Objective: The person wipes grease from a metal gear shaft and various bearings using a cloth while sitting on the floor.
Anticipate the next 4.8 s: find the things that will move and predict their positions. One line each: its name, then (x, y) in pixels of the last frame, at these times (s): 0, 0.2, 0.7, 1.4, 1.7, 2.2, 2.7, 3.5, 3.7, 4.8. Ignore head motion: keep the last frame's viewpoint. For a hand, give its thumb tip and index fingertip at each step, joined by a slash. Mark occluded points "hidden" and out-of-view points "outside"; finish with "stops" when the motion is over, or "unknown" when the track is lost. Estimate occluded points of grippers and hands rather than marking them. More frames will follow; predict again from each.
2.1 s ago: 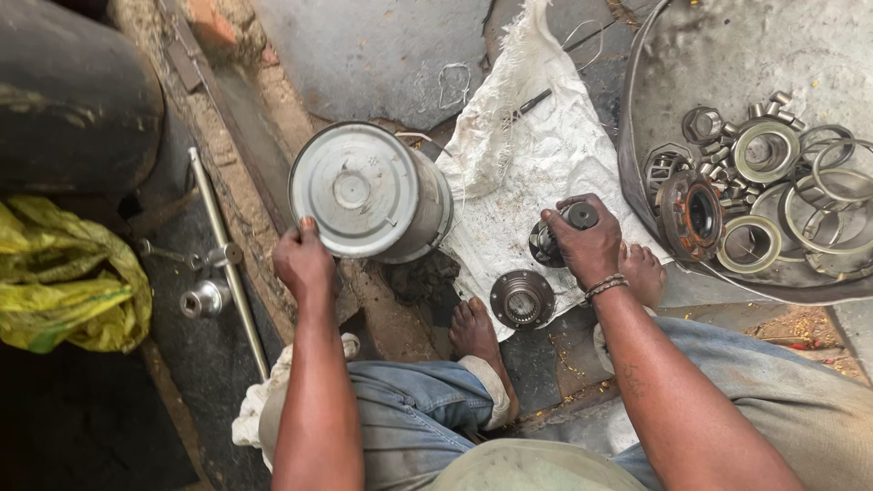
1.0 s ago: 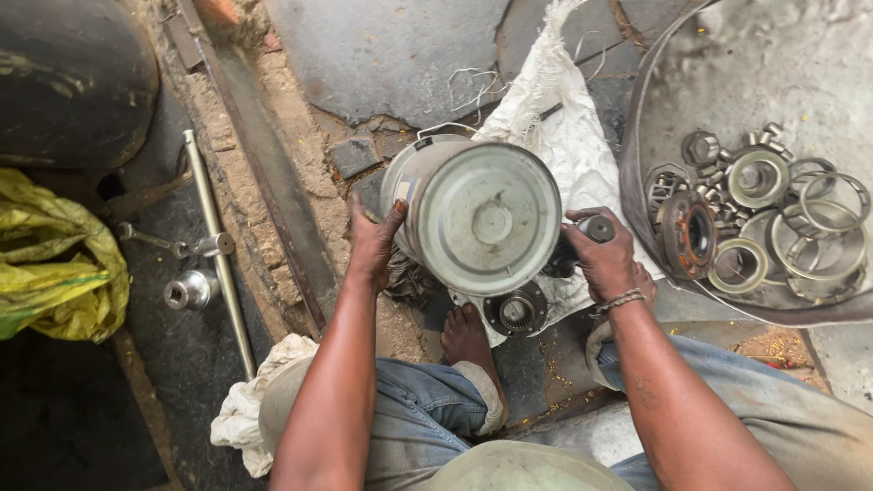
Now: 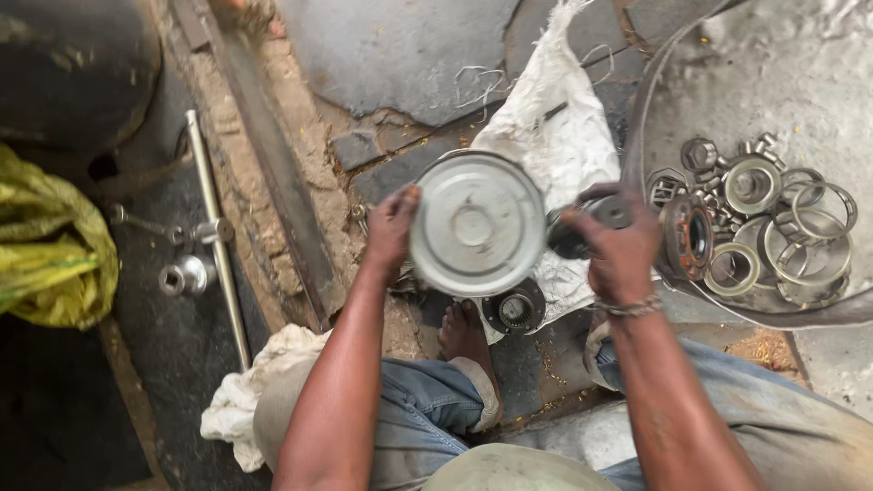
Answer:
grey metal can with lid: (475, 224) (503, 226) (479, 213) (476, 209) (476, 209) (458, 215) (466, 204) (449, 234) stops
steel pinion gear shaft: (589, 225) (641, 200) (474, 214) (482, 210) (480, 210) (467, 205) (467, 205) (467, 205) (465, 210) (492, 199)
dark greasy rag: (405, 280) (405, 280) (405, 280) (405, 280) (405, 280) hidden hidden (488, 296) (615, 262) (506, 245)
left hand: (413, 191)/(415, 183) (436, 196)/(431, 191) (412, 204)/(408, 196) (495, 288)/(443, 215) (504, 277)/(432, 212) (428, 276)/(415, 255) (427, 264)/(420, 263) (488, 357)/(476, 300) (487, 314)/(428, 244) (484, 290)/(438, 218)
right hand: (567, 217)/(587, 197) (597, 211)/(638, 187) (471, 299)/(445, 279) (540, 256)/(589, 207) (541, 293)/(548, 270) (528, 274)/(536, 254) (506, 222)/(553, 176) (480, 294)/(472, 265) (605, 250)/(614, 213) (496, 265)/(495, 235)

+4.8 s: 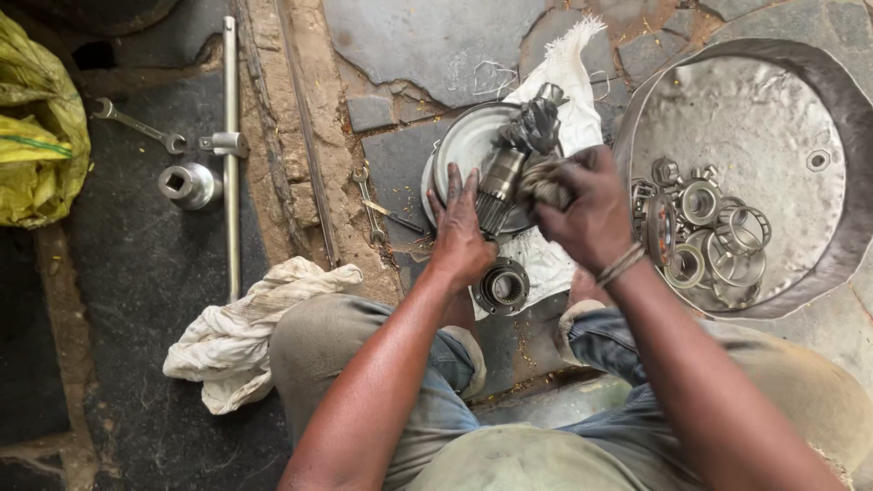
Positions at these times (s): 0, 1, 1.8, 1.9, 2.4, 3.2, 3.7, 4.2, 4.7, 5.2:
steel pinion gear shaft: (510, 164) (513, 164) (503, 150) (497, 147) (498, 142) (508, 152) (501, 144) (507, 147) (514, 156) (510, 167)
dark greasy rag: (546, 184) (550, 211) (535, 200) (534, 193) (508, 239) (522, 255) (535, 218) (525, 240) (563, 123) (569, 135)
left hand: (493, 241)/(467, 168) (499, 242)/(459, 190) (491, 222)/(488, 223) (490, 221)/(489, 225) (484, 218)/(474, 217) (499, 203)/(476, 186) (523, 173)/(480, 164) (502, 161)/(476, 152) (522, 222)/(478, 155) (511, 207)/(478, 147)
right hand: (537, 199)/(541, 173) (554, 197)/(562, 178) (529, 181)/(532, 171) (529, 170)/(529, 164) (509, 226)/(503, 215) (522, 245)/(519, 220) (524, 214)/(526, 193) (523, 235)/(518, 210) (566, 60)/(561, 65) (554, 84)/(572, 85)

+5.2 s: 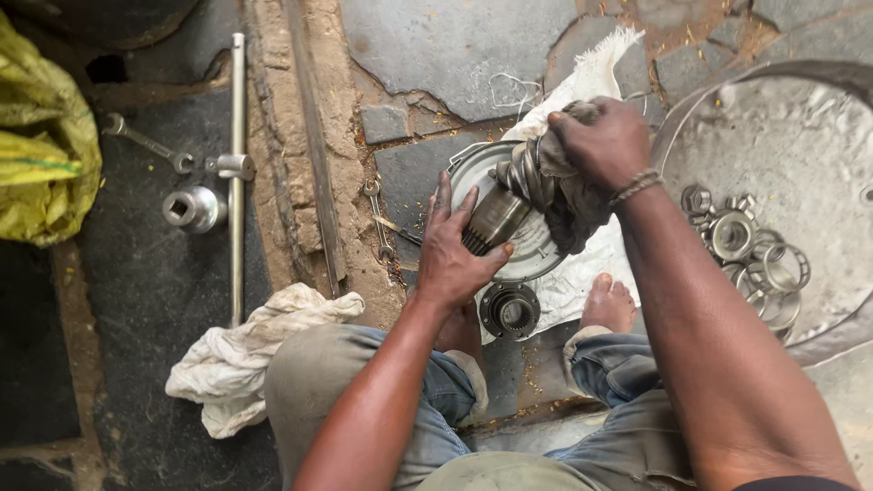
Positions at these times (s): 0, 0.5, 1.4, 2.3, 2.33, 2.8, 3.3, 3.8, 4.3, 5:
steel pinion gear shaft: (507, 202) (507, 168) (506, 185) (507, 186) (507, 186) (508, 187) (511, 176) (502, 177) (498, 178) (499, 169)
dark greasy rag: (570, 177) (487, 203) (539, 214) (540, 222) (534, 232) (530, 230) (493, 200) (534, 223) (526, 222) (503, 238)
left hand: (503, 251)/(473, 186) (491, 224)/(471, 177) (502, 235)/(471, 175) (506, 240)/(470, 179) (505, 239)/(470, 179) (506, 241)/(472, 181) (506, 240)/(475, 180) (501, 227)/(473, 180) (494, 220)/(469, 177) (470, 196)/(466, 178)
right hand: (558, 122)/(578, 122) (482, 206)/(473, 174) (514, 220)/(527, 215) (539, 221)/(548, 200) (534, 225)/(542, 203) (530, 221)/(536, 209) (499, 214)/(505, 192) (541, 211)/(551, 198) (529, 210)/(534, 194) (489, 233)/(497, 214)

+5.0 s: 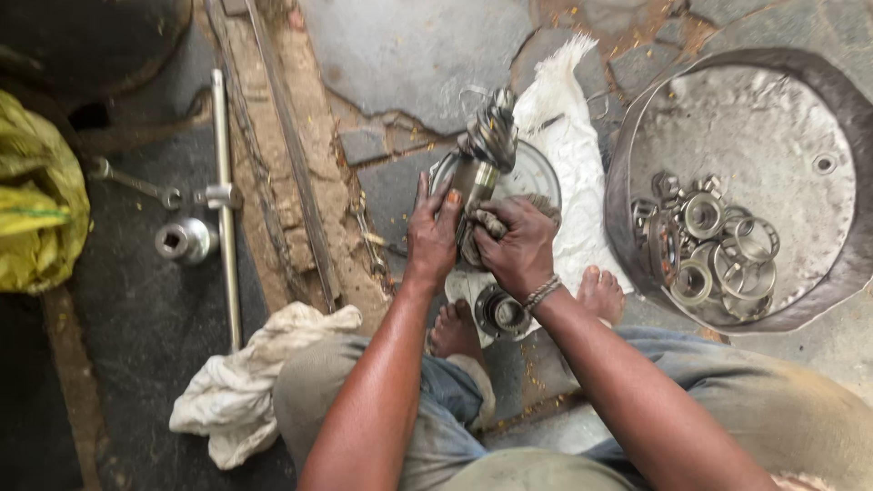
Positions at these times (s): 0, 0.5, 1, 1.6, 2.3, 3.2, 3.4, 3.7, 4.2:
steel pinion gear shaft: (480, 166) (485, 174) (484, 167) (481, 168) (481, 168) (478, 169) (477, 169) (474, 171) (504, 194)
dark greasy rag: (491, 229) (510, 236) (490, 232) (471, 233) (492, 258) (497, 226) (525, 212) (525, 159) (553, 196)
left hand: (456, 194)/(450, 179) (458, 195)/(453, 177) (455, 198)/(451, 180) (457, 201)/(451, 183) (454, 192)/(451, 175) (482, 208)/(452, 182) (480, 205)/(448, 180) (484, 215)/(448, 180) (482, 206)/(471, 190)
right hand: (478, 225)/(483, 207) (469, 276)/(465, 256) (485, 224)/(495, 204) (474, 229)/(475, 215) (459, 287)/(458, 271) (498, 198)/(506, 191) (543, 165)/(549, 166) (519, 95)/(507, 103) (572, 143)/(572, 138)

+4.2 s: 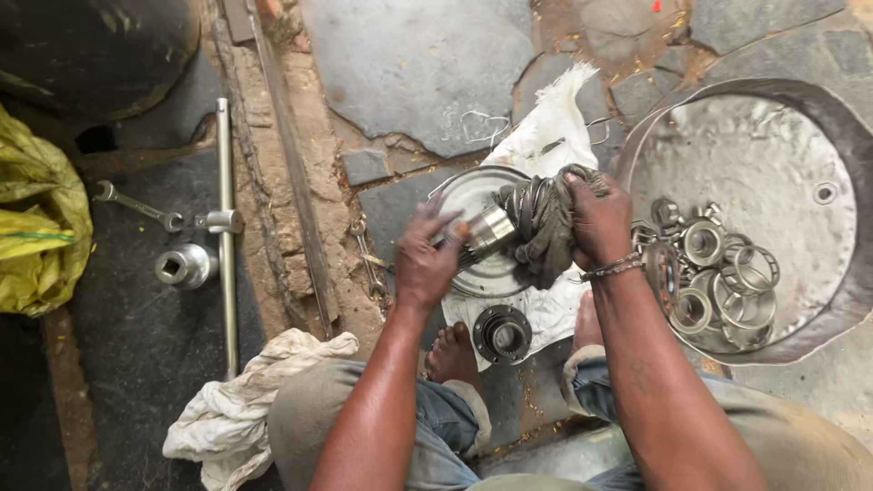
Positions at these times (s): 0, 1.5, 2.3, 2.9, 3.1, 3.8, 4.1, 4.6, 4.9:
dark greasy rag: (550, 225) (555, 205) (535, 241) (573, 253) (556, 239) (553, 242) (559, 211) (541, 219) (539, 237)
left hand: (478, 235)/(468, 217) (498, 255)/(475, 208) (500, 254)/(475, 209) (505, 256)/(476, 211) stops
right hand: (569, 174)/(569, 168) (539, 163)/(545, 148) (533, 237)/(538, 221) (583, 222)/(585, 214) (551, 203)/(556, 193) (550, 200)/(559, 187) (543, 160)/(550, 153) (537, 168)/(543, 166) (542, 220)/(546, 208)

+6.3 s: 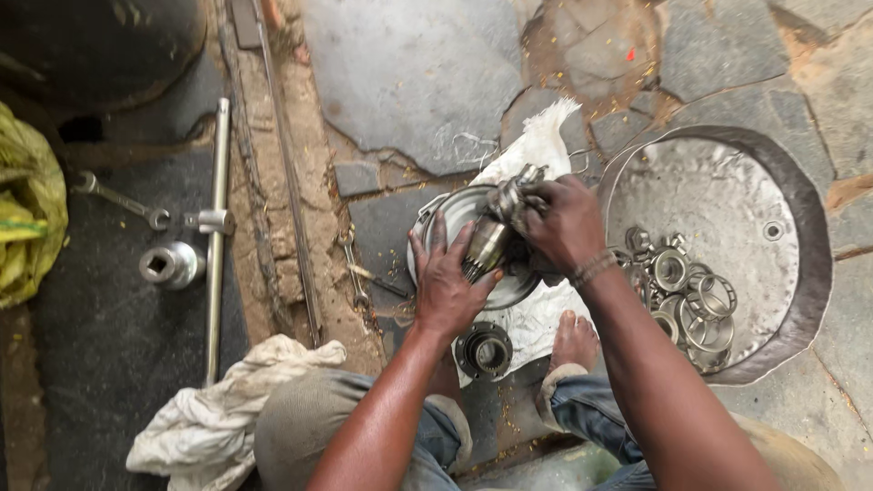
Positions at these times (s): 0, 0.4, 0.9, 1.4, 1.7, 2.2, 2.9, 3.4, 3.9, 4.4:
steel pinion gear shaft: (496, 228) (497, 229) (494, 227) (497, 226) (500, 224) (501, 225) (494, 224) (494, 224) (500, 229) (516, 238)
dark greasy rag: (535, 235) (539, 233) (524, 208) (530, 239) (533, 243) (549, 237) (528, 234) (530, 240) (531, 247) (577, 273)
left hand: (500, 277)/(468, 222) (501, 275)/(466, 223) (502, 276)/(466, 223) (504, 277)/(470, 221) (504, 276)/(471, 222) (504, 273)/(471, 224) (501, 274)/(468, 223) (500, 274)/(468, 224) (501, 281)/(470, 229) (512, 284)/(487, 230)
right hand: (524, 209)/(525, 192) (527, 188)/(524, 178) (512, 153)/(515, 158) (528, 223)/(532, 209) (525, 242)/(528, 237) (560, 207)/(562, 209) (531, 213)/(531, 202) (530, 219)/(531, 211) (532, 231)/(531, 230) (588, 214)/(588, 206)

